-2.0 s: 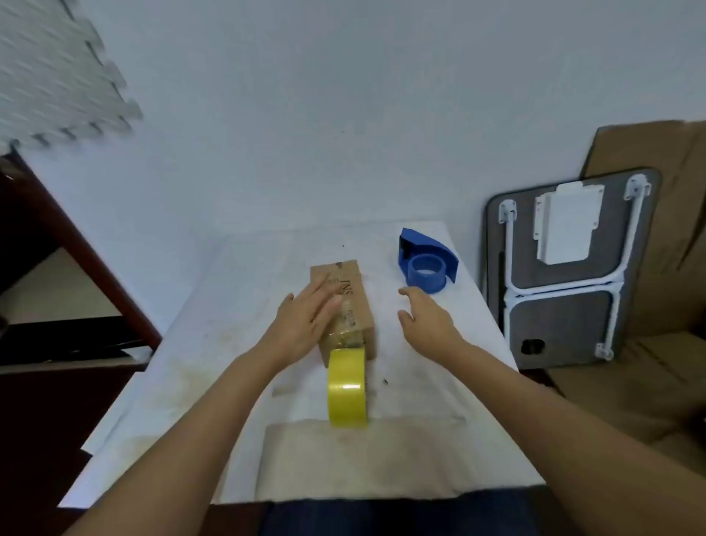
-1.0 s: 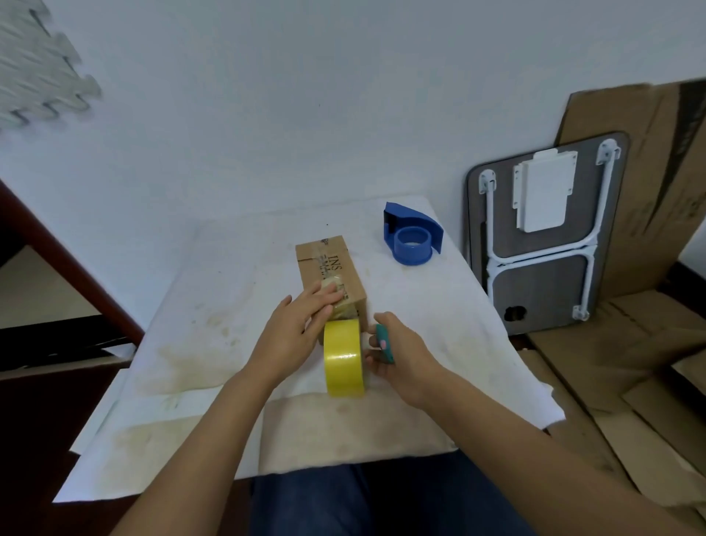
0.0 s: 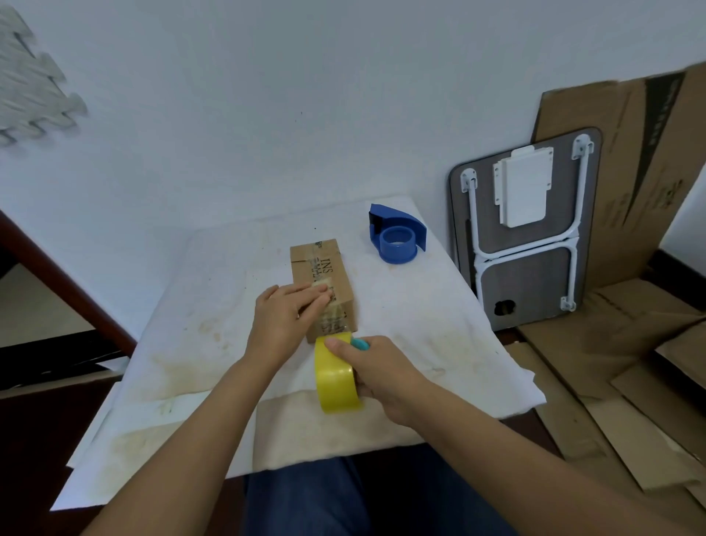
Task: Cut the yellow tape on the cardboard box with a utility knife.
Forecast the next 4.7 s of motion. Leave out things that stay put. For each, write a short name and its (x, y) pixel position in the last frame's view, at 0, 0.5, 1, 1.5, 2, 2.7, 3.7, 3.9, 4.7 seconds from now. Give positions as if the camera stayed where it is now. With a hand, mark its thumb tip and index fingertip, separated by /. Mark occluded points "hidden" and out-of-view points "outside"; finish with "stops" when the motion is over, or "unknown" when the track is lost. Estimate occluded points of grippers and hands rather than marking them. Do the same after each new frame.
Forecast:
roll of yellow tape: (338, 372) (339, 369) (340, 358) (339, 358) (339, 358) (339, 359) (341, 368) (341, 366) (330, 355)
small teal utility knife: (361, 345) (363, 342) (365, 332) (374, 326) (377, 320) (372, 316) (334, 295) (327, 303) (324, 284)
left hand: (327, 294)/(330, 286) (341, 303)/(328, 299) (338, 308)/(329, 296) (332, 301)/(330, 295) (301, 296)/(303, 309) (338, 322)/(352, 333) (339, 339)/(354, 351) (337, 337)/(352, 346) (325, 315)/(341, 335)
right hand: (320, 337)/(326, 352) (330, 326)/(334, 356) (331, 315)/(335, 345) (374, 328)/(363, 310) (373, 311)/(355, 320) (369, 313)/(353, 319) (324, 292)/(324, 293) (316, 302)/(319, 306) (314, 280)/(314, 280)

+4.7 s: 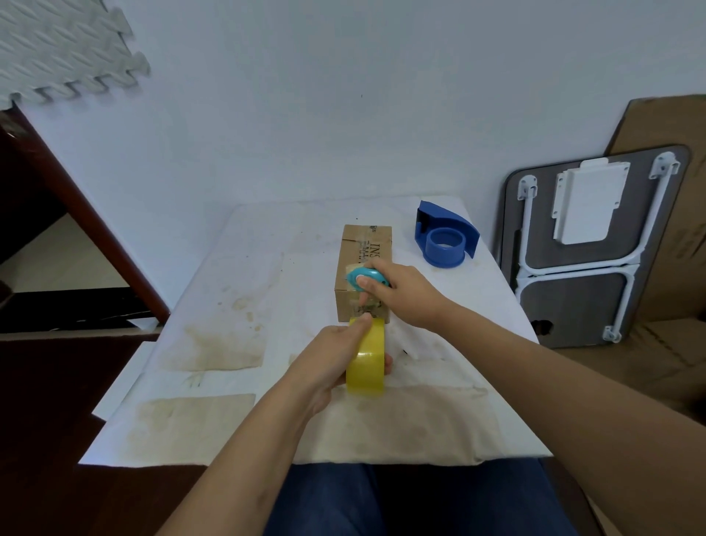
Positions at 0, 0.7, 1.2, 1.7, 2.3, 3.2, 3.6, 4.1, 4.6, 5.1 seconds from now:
small brown cardboard box: (364, 273) (365, 272) (366, 272) (365, 273) (361, 273) (344, 275) stops
roll of yellow tape: (366, 355) (362, 368) (365, 370) (361, 371) (359, 373) (356, 373) (343, 375) (362, 377) (428, 346) (445, 338)
small teal utility knife: (368, 280) (368, 280) (369, 278) (373, 292) (368, 306) (364, 312) (377, 305) (400, 282) (463, 345) (472, 331)
left hand: (369, 314)/(381, 337) (372, 324)/(369, 341) (365, 328)/(374, 328) (359, 330)/(368, 325) (365, 332)/(369, 326) (363, 333)/(372, 327) (353, 331)/(359, 331) (375, 335)/(381, 331) (416, 315)/(423, 310) (441, 306)/(445, 298)
right hand: (360, 275)/(358, 274) (360, 276)/(359, 275) (360, 275)/(360, 280) (365, 294)/(370, 295) (362, 306)/(362, 300) (381, 314)/(368, 304) (384, 306)/(381, 309) (398, 282)/(382, 274) (432, 308)/(422, 304) (446, 304)/(444, 303)

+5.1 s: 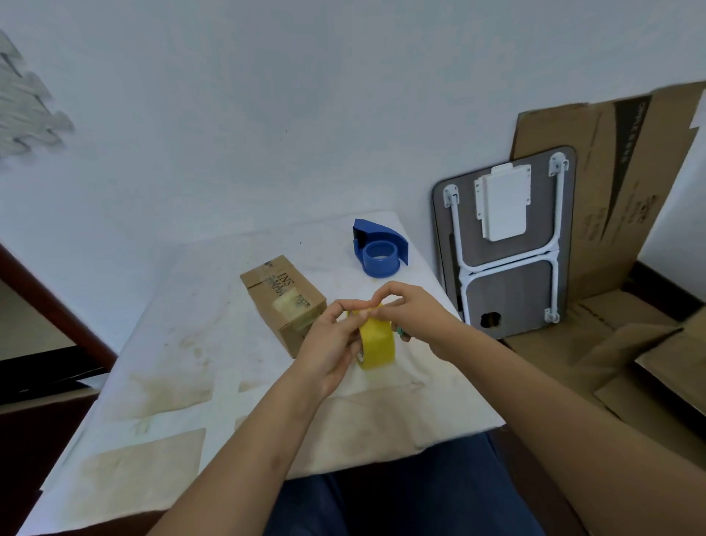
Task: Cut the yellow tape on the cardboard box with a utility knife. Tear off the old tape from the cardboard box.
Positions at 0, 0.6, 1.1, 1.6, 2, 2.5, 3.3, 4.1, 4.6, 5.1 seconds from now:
small brown cardboard box: (284, 303) (284, 303) (284, 303) (284, 303) (284, 303) (284, 303) (282, 297) (293, 291) stops
roll of yellow tape: (375, 341) (400, 301) (391, 309) stops
small teal utility knife: (399, 330) hidden hidden (334, 352) (334, 347) (330, 349) hidden hidden hidden hidden
left hand: (368, 312)/(371, 305) (289, 297)/(304, 290) (286, 311)/(303, 294) (289, 313)/(307, 298) (301, 318)/(307, 297) (290, 313)/(298, 293) (279, 306)/(289, 279) (291, 253)/(308, 256) (293, 243)/(312, 257) (292, 245)/(312, 259)
right hand: (373, 310)/(372, 310) (391, 309)/(384, 307) (350, 310)/(347, 302) (320, 334)/(320, 336) (325, 333)/(324, 333) (321, 325)/(321, 330) (320, 285)/(314, 287) (300, 235)/(310, 261) (299, 256)/(309, 261) (293, 283)/(307, 264)

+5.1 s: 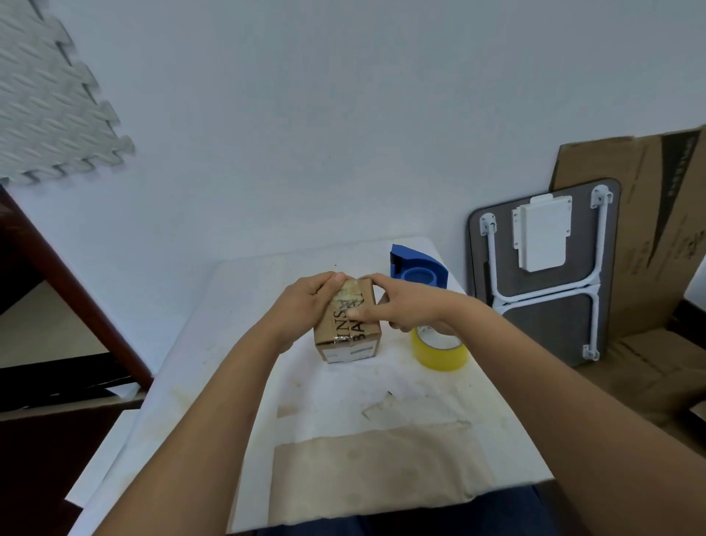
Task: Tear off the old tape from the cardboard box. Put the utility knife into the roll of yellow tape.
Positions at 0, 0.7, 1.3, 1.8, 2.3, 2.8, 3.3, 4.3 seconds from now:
small brown cardboard box: (347, 319) (341, 338) (334, 323) stops
roll of yellow tape: (440, 343) (440, 343) (441, 340) (403, 355) (416, 364) (405, 367) (421, 383) (414, 387)
small teal utility knife: hidden hidden hidden (456, 380) (453, 375) (446, 369) (440, 363) (441, 357)
left hand: (343, 271)/(360, 286) (347, 318)/(351, 295) (349, 337)/(356, 314) (364, 308)/(380, 306) (412, 367)/(412, 338) (390, 326)/(394, 316) (407, 346)/(401, 341) (397, 343)/(387, 308)
right hand: (344, 310)/(353, 290) (355, 322)/(359, 280) (444, 357)/(438, 347) (415, 362)/(404, 358) (420, 361)/(411, 357) (409, 344)/(410, 350) (406, 359)/(404, 338) (410, 347)/(412, 348)

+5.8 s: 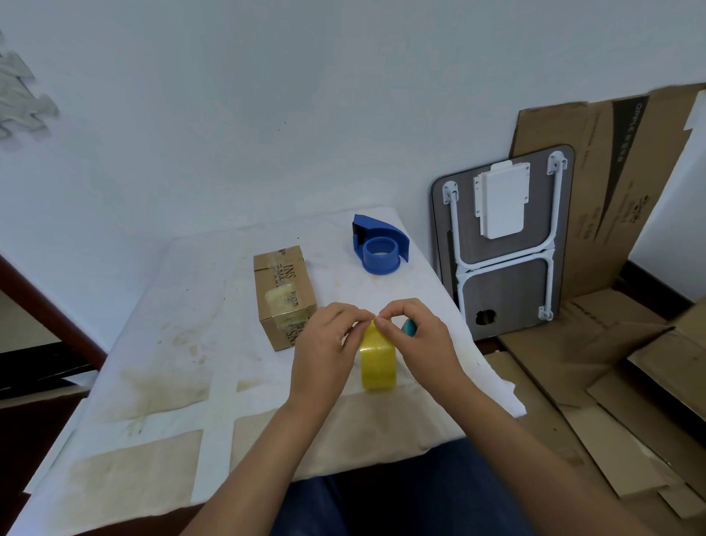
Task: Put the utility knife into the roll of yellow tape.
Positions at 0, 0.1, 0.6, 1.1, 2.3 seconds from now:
roll of yellow tape: (377, 356) (378, 356) (378, 353) (374, 356) (393, 318)
small teal utility knife: (409, 327) (409, 329) (410, 331) (407, 337) (391, 299)
left hand: (365, 318)/(369, 316) (366, 320)/(368, 317) (364, 313)/(371, 310) (364, 318)/(366, 318) (303, 327)/(315, 330)
right hand: (378, 318)/(380, 318) (380, 320)/(381, 318) (378, 319)/(380, 305) (375, 324)/(383, 311) (393, 294)/(390, 284)

